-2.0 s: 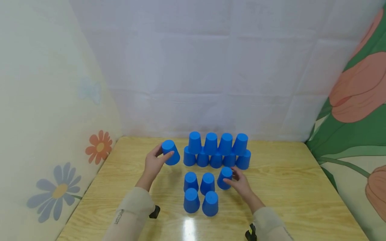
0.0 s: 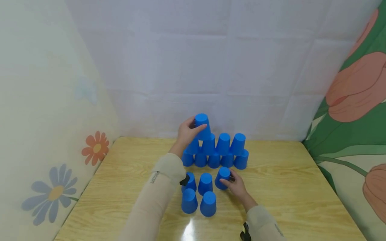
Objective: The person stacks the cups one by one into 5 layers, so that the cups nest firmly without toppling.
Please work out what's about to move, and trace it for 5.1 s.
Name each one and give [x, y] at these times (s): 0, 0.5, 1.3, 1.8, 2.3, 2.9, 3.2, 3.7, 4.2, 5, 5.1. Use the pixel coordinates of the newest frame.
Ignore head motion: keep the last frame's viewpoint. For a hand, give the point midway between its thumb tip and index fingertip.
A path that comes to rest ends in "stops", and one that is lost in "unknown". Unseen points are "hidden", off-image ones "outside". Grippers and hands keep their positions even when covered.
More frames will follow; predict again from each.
blue plastic cup: [203, 127] [211, 126] [217, 128] stops
blue plastic cup: [223, 178] [223, 178] [223, 178] [222, 178] [223, 178] [223, 178] [223, 178] [224, 178] [226, 175] [235, 157] [237, 155]
left hand: [190, 120] [200, 119] [206, 121] [205, 121] unknown
right hand: [210, 171] [210, 171] [210, 171] [210, 170] [210, 171] [210, 171] [210, 171] [211, 170] [214, 167] [223, 151] [224, 149]

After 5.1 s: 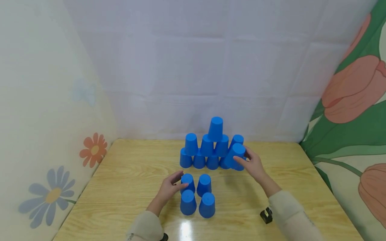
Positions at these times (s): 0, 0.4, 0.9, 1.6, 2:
blue plastic cup: [235, 156] [238, 146] [238, 134] [234, 130] [232, 129]
right hand: [223, 150] [225, 141] [225, 128] [221, 124] [219, 123]

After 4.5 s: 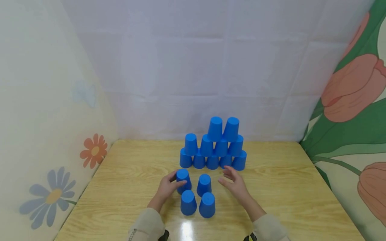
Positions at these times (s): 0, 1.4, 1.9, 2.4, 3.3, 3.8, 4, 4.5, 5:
blue plastic cup: [183, 180] [173, 141] [180, 132] [189, 127] [200, 129] stops
left hand: [172, 172] [161, 134] [169, 125] [177, 121] [189, 121] [188, 121] [188, 121] [186, 120] [180, 120]
right hand: [209, 171] [193, 197] stops

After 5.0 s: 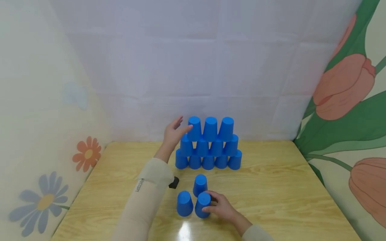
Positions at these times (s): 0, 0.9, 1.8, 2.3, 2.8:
blue plastic cup: [203, 205] [212, 189] [222, 150] [224, 128] [224, 113]
left hand: [175, 121] [171, 151] [175, 183] [176, 192] [175, 194]
right hand: [190, 196] [199, 180] [210, 143] [212, 121] [211, 106]

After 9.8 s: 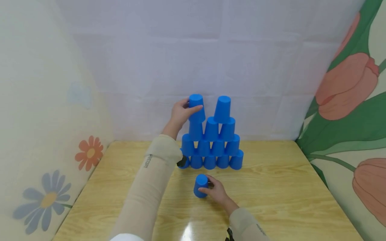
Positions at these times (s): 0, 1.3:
left hand: [183, 103] [192, 102]

